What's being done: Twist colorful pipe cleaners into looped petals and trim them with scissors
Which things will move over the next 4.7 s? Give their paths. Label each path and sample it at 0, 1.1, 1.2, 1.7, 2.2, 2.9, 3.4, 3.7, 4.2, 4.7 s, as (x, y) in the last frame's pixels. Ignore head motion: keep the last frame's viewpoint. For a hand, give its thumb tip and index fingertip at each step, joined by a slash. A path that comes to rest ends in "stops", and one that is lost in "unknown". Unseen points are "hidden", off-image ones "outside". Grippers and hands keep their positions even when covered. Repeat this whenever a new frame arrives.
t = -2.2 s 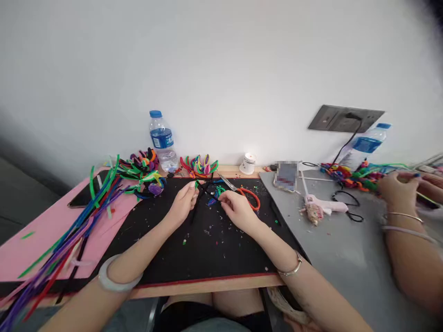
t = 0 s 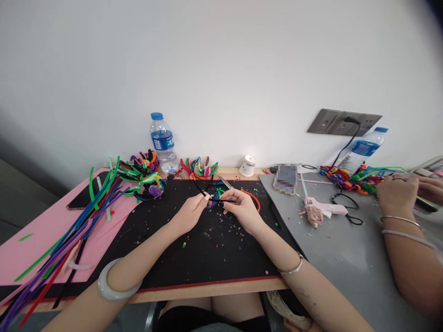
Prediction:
black pipe cleaner: (213, 199) (218, 210) (218, 211) (218, 211) (221, 209) (220, 202) (221, 199) (220, 196) (218, 190) (217, 201)
left hand: (209, 197)/(210, 206) (217, 219)/(214, 228) (217, 220)/(213, 229) (217, 222)/(211, 231) (220, 219)/(211, 224) (214, 207)/(214, 208) (212, 202)/(213, 208) (210, 198)/(210, 209) (209, 195)/(207, 207) (211, 199)/(204, 209)
right hand: (222, 204)/(223, 199) (220, 206)/(220, 203) (220, 206)/(220, 204) (219, 207)/(219, 205) (226, 198)/(228, 202) (229, 194)/(234, 198) (232, 192)/(233, 199) (233, 191)/(233, 199) (232, 194)/(232, 200) (225, 203)/(223, 202)

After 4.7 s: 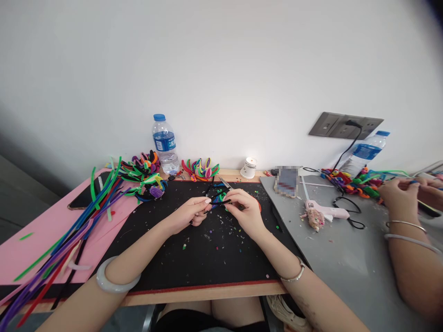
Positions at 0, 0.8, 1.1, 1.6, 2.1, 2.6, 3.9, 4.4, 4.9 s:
black pipe cleaner: (217, 203) (217, 215) (217, 216) (221, 214) (220, 212) (221, 220) (219, 216) stops
left hand: (212, 200)/(205, 211) (213, 212)/(203, 221) (215, 215)/(203, 223) (214, 214)/(208, 219) (213, 214)/(209, 219) (214, 218)/(208, 221) (213, 218)/(209, 227) (213, 217)/(210, 227) (211, 218)/(207, 224)
right hand: (226, 205)/(224, 204) (220, 215)/(214, 210) (218, 217)/(214, 213) (219, 217)/(216, 213) (221, 214)/(217, 213) (217, 219)/(214, 218) (219, 218)/(215, 218) (218, 218)/(219, 214) (220, 222)/(221, 209)

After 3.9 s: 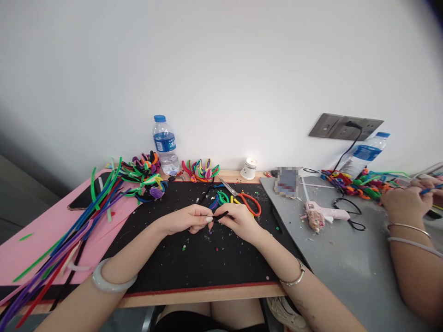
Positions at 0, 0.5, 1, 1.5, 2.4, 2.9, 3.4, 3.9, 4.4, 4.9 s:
black pipe cleaner: (219, 217) (222, 218) (221, 216) (225, 221) (224, 215) (228, 211) (224, 203) (220, 207) (215, 233) (214, 220)
left hand: (213, 219)/(209, 228) (213, 218)/(210, 228) (211, 219)/(207, 225) (213, 224)/(209, 230) (213, 224)/(210, 230) (219, 214)/(218, 223) (216, 208)/(216, 216) (214, 215)/(209, 221) (211, 229)/(205, 238) (212, 227)/(207, 234)
right hand: (219, 219)/(215, 219) (217, 219)/(219, 215) (220, 224)/(221, 209) (213, 233)/(219, 225) (217, 218)/(221, 228) (220, 209)/(225, 220) (221, 208)/(222, 209) (223, 213)/(217, 210) (214, 231)/(214, 235) (213, 226)/(219, 232)

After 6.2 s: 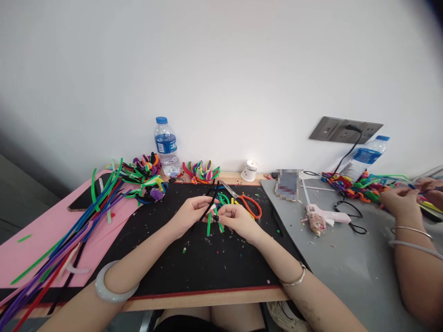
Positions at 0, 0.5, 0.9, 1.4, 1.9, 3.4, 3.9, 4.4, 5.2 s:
black pipe cleaner: (210, 203) (216, 204) (216, 201) (218, 205) (211, 202) (211, 198) (208, 203) (207, 214) (215, 222)
green pipe cleaner: (210, 222) (220, 216) (220, 215) (220, 213) (214, 211) (216, 213) (217, 214) (215, 215) (218, 219)
left hand: (215, 206)/(219, 201) (208, 201)/(216, 200) (210, 202)/(214, 199) (211, 202)/(213, 204) (209, 201)/(210, 199) (210, 202)/(213, 199) (207, 202)/(213, 196) (210, 203)/(211, 202) (217, 214)/(217, 212)
right hand: (216, 218)/(219, 219) (222, 208)/(225, 214) (222, 209)/(221, 210) (227, 208)/(223, 206) (223, 216)/(217, 217) (226, 206)/(221, 206) (226, 206)/(221, 206) (227, 205)/(223, 205) (228, 204)/(224, 202)

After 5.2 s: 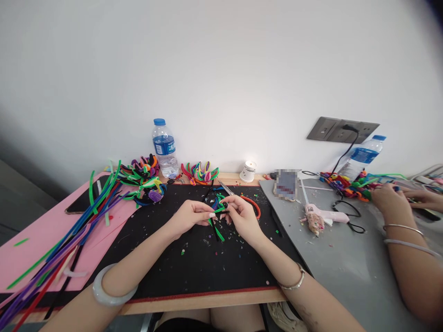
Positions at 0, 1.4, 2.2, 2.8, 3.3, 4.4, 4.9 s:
black pipe cleaner: (214, 223) (215, 213) (216, 207) (214, 207) (218, 206) (218, 208) (219, 211)
green pipe cleaner: (217, 220) (217, 208) (214, 205) (212, 204) (215, 205) (215, 203) (216, 207)
left hand: (215, 215)/(216, 213) (211, 205)/(213, 198) (208, 202)/(210, 196) (207, 200)/(208, 195) (210, 203)/(209, 197) (213, 206)/(212, 204) (216, 209)/(216, 210)
right hand: (227, 205)/(223, 203) (228, 203)/(227, 196) (228, 201)/(229, 210) (224, 210)/(224, 214) (229, 204)/(232, 210) (226, 203)/(227, 206) (225, 204)/(225, 205)

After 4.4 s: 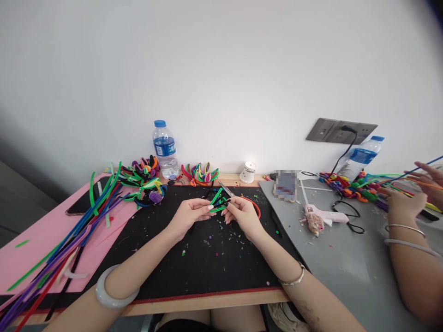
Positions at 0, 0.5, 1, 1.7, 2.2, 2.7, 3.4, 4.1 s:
black pipe cleaner: (218, 208) (219, 211) (218, 212) (221, 216) (221, 216) (219, 221) (224, 215) (222, 214)
green pipe cleaner: (215, 204) (216, 208) (216, 206) (216, 205) (213, 205) (216, 219) (219, 206) (218, 207)
left hand: (213, 207)/(212, 205) (216, 210)/(216, 211) (215, 209)/(216, 210) (217, 212)/(215, 214) (217, 210)/(214, 215) (218, 217)/(216, 221) (217, 213)/(216, 213) (217, 213)/(213, 216)
right hand: (226, 203)/(227, 206) (225, 205)/(225, 206) (222, 210)/(223, 207) (220, 215)/(217, 216) (220, 218)/(217, 217) (218, 222)/(213, 225) (222, 217)/(217, 216) (220, 215)/(218, 214)

